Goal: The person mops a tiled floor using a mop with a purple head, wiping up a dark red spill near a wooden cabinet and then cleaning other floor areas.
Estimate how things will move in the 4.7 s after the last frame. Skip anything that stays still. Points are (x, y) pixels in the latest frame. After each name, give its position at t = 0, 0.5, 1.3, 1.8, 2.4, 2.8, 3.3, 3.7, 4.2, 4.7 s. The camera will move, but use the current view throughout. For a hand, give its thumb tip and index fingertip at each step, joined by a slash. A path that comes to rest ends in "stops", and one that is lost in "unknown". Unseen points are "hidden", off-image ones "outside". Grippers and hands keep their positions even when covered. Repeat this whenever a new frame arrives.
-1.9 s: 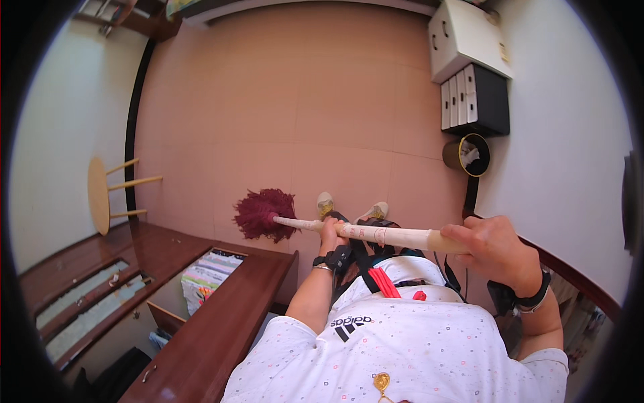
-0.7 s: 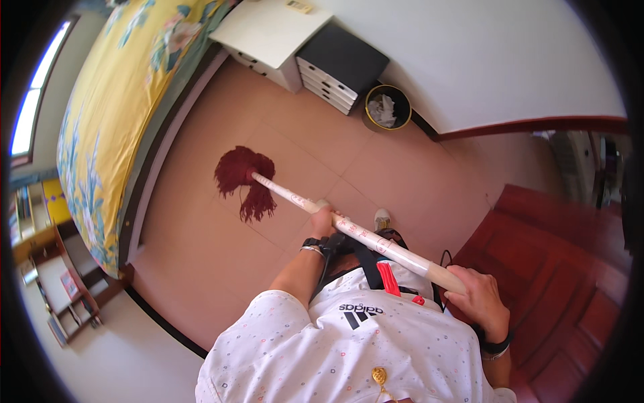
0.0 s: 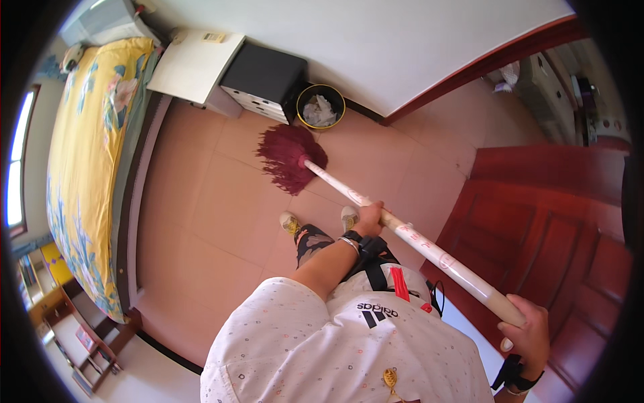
mop with purple head and white handle: (356, 198) (333, 214) (296, 327) (325, 311) (398, 215) (428, 205) (357, 292) (354, 330) (384, 298) (432, 216)
left hand: (380, 201)/(379, 203) (353, 197)/(351, 198) (312, 291)/(314, 291) (334, 274)/(334, 270) (402, 198)/(399, 198) (440, 185)/(434, 185) (363, 248)/(361, 246) (352, 294)/(354, 292) (381, 264)/(382, 264) (423, 204)/(421, 205)
right hand: (504, 328)/(512, 300) (509, 272)/(500, 244) (346, 324)/(325, 325) (412, 300)/(402, 296) (532, 267)/(530, 250) (561, 269)/(561, 248) (500, 289)/(481, 280) (432, 324)/(419, 329) (498, 276)/(486, 280) (551, 243)/(548, 230)

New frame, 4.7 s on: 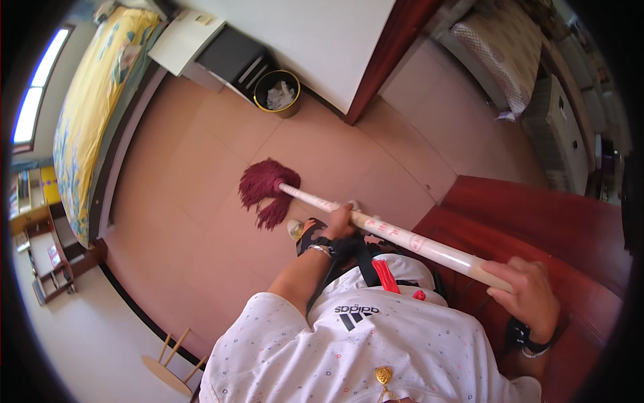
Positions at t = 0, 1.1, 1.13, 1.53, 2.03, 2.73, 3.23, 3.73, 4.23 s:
mop with purple head and white handle: (326, 207) (267, 215) (262, 223) (236, 276) (295, 264) (431, 179) (461, 126) (444, 85) (463, 83)
left hand: (352, 204)/(352, 205) (315, 197)/(316, 198) (310, 202)/(311, 203) (270, 253)/(277, 252) (290, 250)/(296, 251) (386, 180)/(390, 183) (411, 156)/(411, 154) (401, 122)/(400, 120) (413, 106)/(413, 107)
right hand: (495, 294)/(492, 269) (422, 308)/(408, 275) (408, 312)/(392, 282) (295, 299)/(281, 288) (363, 280)/(365, 266) (556, 181)/(560, 181) (559, 97)/(564, 102) (532, 41)/(532, 42) (542, 44)/(542, 41)

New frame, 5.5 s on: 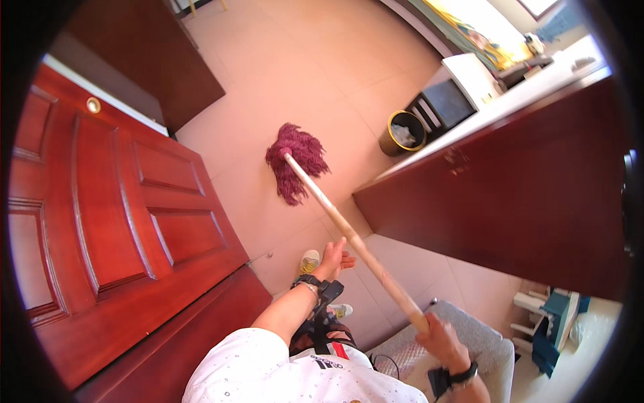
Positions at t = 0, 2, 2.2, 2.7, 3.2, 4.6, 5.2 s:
mop with purple head and white handle: (339, 221) (347, 270) (335, 248) (262, 157) (202, 131) (328, 242) (263, 164)
left hand: (345, 242)/(345, 247) (372, 279)/(370, 282) (359, 258)/(356, 259) (294, 168)/(295, 173) (223, 138)/(228, 141) (354, 254)/(352, 255) (293, 177)/(294, 182)
right hand: (419, 334)/(426, 321) (430, 384)/(435, 368) (421, 365)/(424, 342) (347, 253)/(342, 214) (259, 161)/(250, 142) (426, 373)/(434, 344) (377, 255)/(365, 218)

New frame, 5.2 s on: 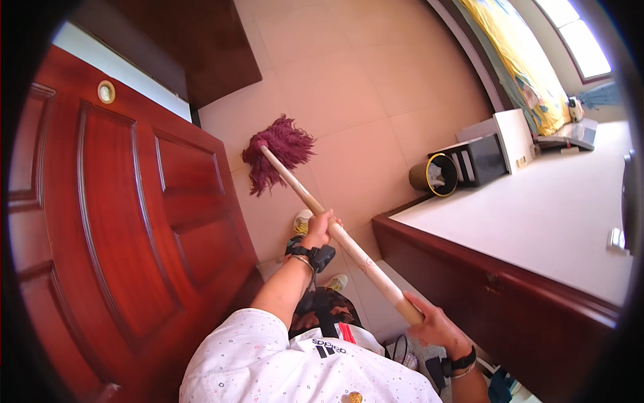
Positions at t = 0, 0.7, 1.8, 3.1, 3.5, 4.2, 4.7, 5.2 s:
mop with purple head and white handle: (311, 203) (244, 132) (308, 249) (308, 255) (306, 228) (375, 319) (404, 354) (337, 336)
left hand: (331, 210)/(332, 215) (267, 142)/(266, 146) (334, 254)/(331, 253) (325, 255)/(323, 259) (319, 229)/(318, 234) (379, 312)/(376, 312) (411, 346)/(408, 344) (349, 315)/(346, 313)
right hand: (411, 332)/(407, 297) (322, 203)/(316, 177) (432, 367)/(426, 335) (399, 367)/(400, 345) (369, 331)/(368, 303) outside outside outside

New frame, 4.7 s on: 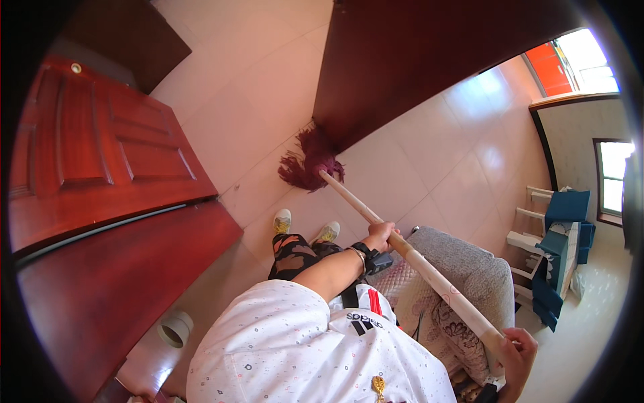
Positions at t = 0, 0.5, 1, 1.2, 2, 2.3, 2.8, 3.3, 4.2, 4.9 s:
mop with purple head and white handle: (369, 216) (257, 188) (235, 208) (240, 224) (287, 281) (294, 268) (331, 221) (373, 258) (418, 213) (470, 161)
left hand: (393, 223)/(390, 224) (293, 192)/(291, 192) (277, 204)/(275, 205) (281, 216)/(279, 218) (311, 261)/(307, 258) (313, 258)/(309, 255) (330, 229)/(327, 228) (359, 267)/(353, 268) (408, 234)/(402, 232) (458, 182)/(454, 180)
right hand: (506, 341)/(507, 334) (410, 296)/(409, 290) (390, 303)/(395, 293) (396, 320)/(402, 309) (416, 371)/(421, 364) (412, 364)/(423, 354) (406, 367)/(420, 360) outside (397, 308)/(406, 296) (468, 219)/(470, 213)

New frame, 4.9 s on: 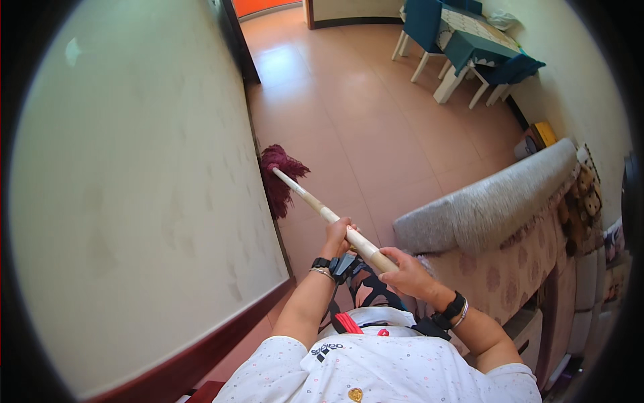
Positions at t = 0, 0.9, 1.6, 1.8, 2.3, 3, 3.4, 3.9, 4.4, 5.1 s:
mop with purple head and white handle: (326, 214) (299, 114) (323, 130) (356, 161) (395, 236) (357, 212) (363, 252) (383, 359) (394, 400) outside
left hand: (350, 220)/(347, 221) (311, 129)/(310, 132) (331, 159)/(330, 164) (357, 193)/(355, 196) (382, 264)/(379, 265) (346, 207)/(343, 208) (348, 236)/(349, 238) (370, 329)/(367, 333) (365, 385)/(362, 380) (409, 397)/(404, 395)
right hand: (382, 278)/(380, 256) (316, 132)/(317, 126) (359, 174)/(353, 166) (375, 255)/(375, 234) (335, 360)/(356, 345) (383, 287)/(388, 266) (391, 342)/(400, 330) outside outside outside

